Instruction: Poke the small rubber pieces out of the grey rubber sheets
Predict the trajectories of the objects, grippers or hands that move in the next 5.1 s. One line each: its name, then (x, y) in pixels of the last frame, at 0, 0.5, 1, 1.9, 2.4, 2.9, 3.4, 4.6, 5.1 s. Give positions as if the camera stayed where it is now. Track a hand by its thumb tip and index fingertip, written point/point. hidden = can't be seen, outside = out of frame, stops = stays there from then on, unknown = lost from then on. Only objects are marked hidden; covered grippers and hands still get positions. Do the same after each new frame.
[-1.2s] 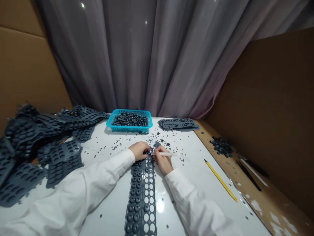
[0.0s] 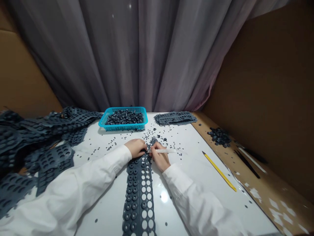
grey perforated rubber sheet: (139, 189) (140, 188) (140, 187) (140, 188) (140, 183) (140, 182) (141, 183) (139, 172) (140, 173)
white wrapped poking stick: (163, 151) (163, 151) (164, 150) (163, 150) (167, 150) (165, 149) (164, 150) (153, 140) (156, 141)
left hand: (145, 152)/(146, 152) (146, 149)/(144, 152) (144, 153)/(145, 151) (145, 150)/(144, 152) (134, 132)/(135, 137) (145, 149)/(146, 146) (145, 147)/(146, 148) (137, 146)/(141, 142) (139, 146)/(142, 145)
right hand: (152, 146)/(154, 152) (152, 147)/(154, 153) (153, 146)/(154, 152) (153, 147)/(154, 152) (155, 143)/(157, 149) (154, 143)/(155, 148) (153, 145)/(154, 150) (150, 134)/(151, 142) (147, 136)/(148, 143)

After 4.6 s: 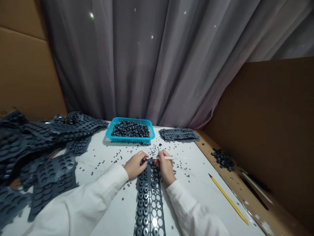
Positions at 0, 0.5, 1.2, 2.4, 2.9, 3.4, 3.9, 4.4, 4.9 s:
grey perforated rubber sheet: (149, 195) (149, 196) (150, 201) stops
white wrapped poking stick: (163, 158) (166, 159) (163, 161) (166, 166) (168, 168) (167, 168) (166, 168) (170, 168) (167, 170)
left hand: (145, 163)/(150, 159) (146, 163)/(150, 162) (148, 163)/(147, 166) (149, 163)/(149, 164) (145, 152)/(144, 158) (148, 170)/(150, 169) (148, 165)/(149, 166) (148, 169)/(151, 168) (148, 169)/(149, 170)
right hand: (160, 152)/(160, 160) (157, 153)/(156, 161) (155, 155)/(157, 163) (157, 159)/(157, 167) (158, 160)/(159, 169) (157, 160)/(157, 170) (156, 160)/(157, 170) (155, 162)/(158, 169) (153, 164)/(157, 171)

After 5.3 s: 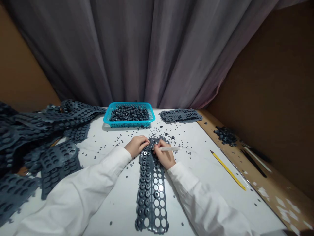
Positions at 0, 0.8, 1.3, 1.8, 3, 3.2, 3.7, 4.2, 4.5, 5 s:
white wrapped poking stick: (167, 149) (168, 150) (172, 155) (158, 156) (161, 156) stops
handful of small rubber pieces: hidden hidden (141, 141) (140, 140) (142, 145) (142, 145) (142, 144) (138, 122) hidden hidden
left hand: (149, 143)/(149, 145) (148, 143)/(150, 143) (149, 143)/(149, 142) (148, 139)/(150, 138) (147, 148)/(149, 145) (147, 148)/(149, 145) (146, 147)/(148, 146) (143, 123)/(144, 121) (138, 117)/(137, 108) (147, 147)/(150, 141)
right hand: (155, 145)/(158, 150) (154, 145)/(158, 150) (158, 142)/(158, 141) (152, 144)/(157, 144) stops

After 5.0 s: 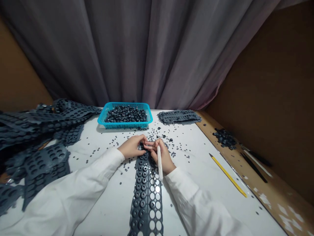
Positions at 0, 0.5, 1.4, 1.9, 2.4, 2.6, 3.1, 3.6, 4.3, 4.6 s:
grey perforated rubber sheet: (148, 182) (148, 175) (148, 165) (147, 167) (147, 166) (146, 166) (146, 167) (146, 166) stops
left hand: (144, 150)/(147, 144) (143, 151)/(149, 140) (142, 150)/(145, 147) (142, 150)/(145, 147) (142, 151)/(144, 146) (142, 151)/(143, 147) (143, 151)/(146, 147) (145, 151)/(147, 148) (146, 144)/(141, 149) (147, 143)/(145, 147)

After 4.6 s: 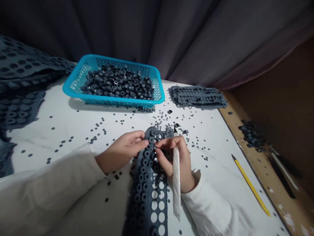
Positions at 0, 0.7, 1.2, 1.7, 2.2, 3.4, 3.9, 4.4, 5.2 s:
grey perforated rubber sheet: (149, 180) (150, 183) (150, 183) (149, 183) (149, 184) (150, 184) (149, 192) (148, 192) (147, 197)
white wrapped poking stick: (177, 174) (177, 177) (178, 176) (222, 188) (220, 191) (226, 190) (179, 189) (181, 183) (211, 170)
left hand: (153, 141)/(148, 146) (152, 140)/(151, 145) (152, 140)/(150, 144) (154, 141)/(149, 146) (153, 143)/(147, 149) (152, 140)/(153, 144) (154, 151)/(156, 142) (154, 149)/(153, 150) (159, 150)/(158, 135)
right hand: (158, 152)/(172, 150) (158, 153)/(173, 151) (163, 149)/(178, 150) (178, 154)/(164, 158) (173, 153)/(161, 157) (206, 152)/(194, 141) (159, 161)/(170, 164) (160, 157)/(171, 156) (173, 147)/(190, 140)

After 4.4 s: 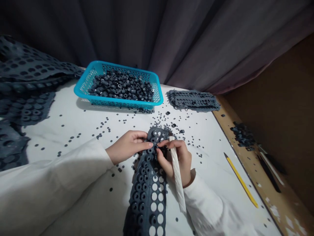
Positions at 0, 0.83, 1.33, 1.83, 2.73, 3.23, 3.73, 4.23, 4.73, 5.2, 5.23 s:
grey perforated rubber sheet: (149, 180) (148, 181) (171, 177) (132, 169) (131, 159) (130, 158) stops
white wrapped poking stick: (177, 172) (201, 158) hidden outside (206, 221) outside outside outside outside (212, 217) (213, 220)
left hand: (154, 144)/(153, 145) (158, 142)/(158, 131) (132, 165)/(140, 162) (128, 154)/(142, 148) (146, 186)/(147, 183) (145, 186)/(145, 185) (149, 186)/(145, 184) (148, 186)/(145, 186) stops
right hand: (159, 152)/(169, 149) (170, 140)/(184, 134) (241, 173)/(292, 171) unknown

